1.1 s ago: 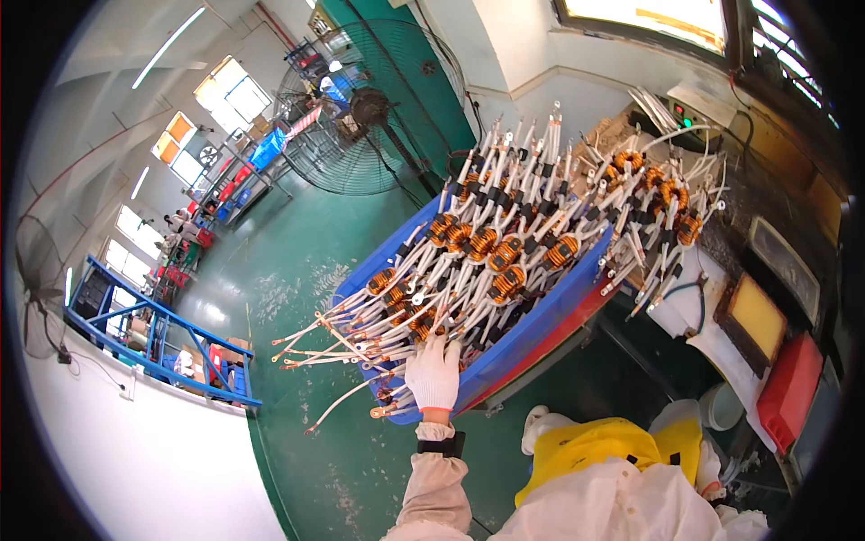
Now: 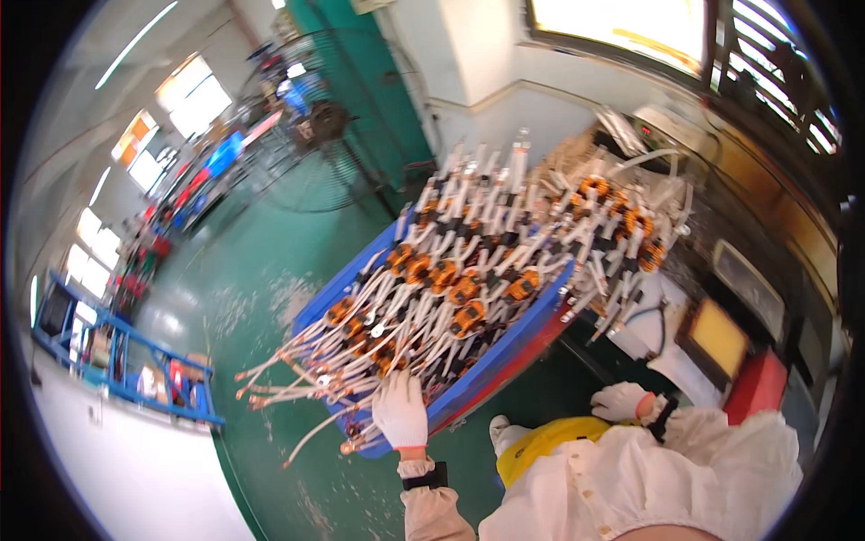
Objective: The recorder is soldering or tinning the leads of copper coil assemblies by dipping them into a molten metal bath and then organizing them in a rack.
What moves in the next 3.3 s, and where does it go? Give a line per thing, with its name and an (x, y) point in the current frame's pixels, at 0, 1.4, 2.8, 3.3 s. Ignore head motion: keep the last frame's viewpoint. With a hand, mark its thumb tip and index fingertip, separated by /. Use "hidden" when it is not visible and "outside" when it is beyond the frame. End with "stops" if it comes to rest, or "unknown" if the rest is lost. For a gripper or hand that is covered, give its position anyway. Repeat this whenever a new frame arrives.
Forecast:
left hand: (416, 383)/(410, 377) (431, 342)/(454, 338) (476, 515)/(492, 517) (388, 508)/(403, 510)
right hand: (597, 411)/(599, 406) (513, 324)/(502, 311) outside (333, 528)/(336, 503)

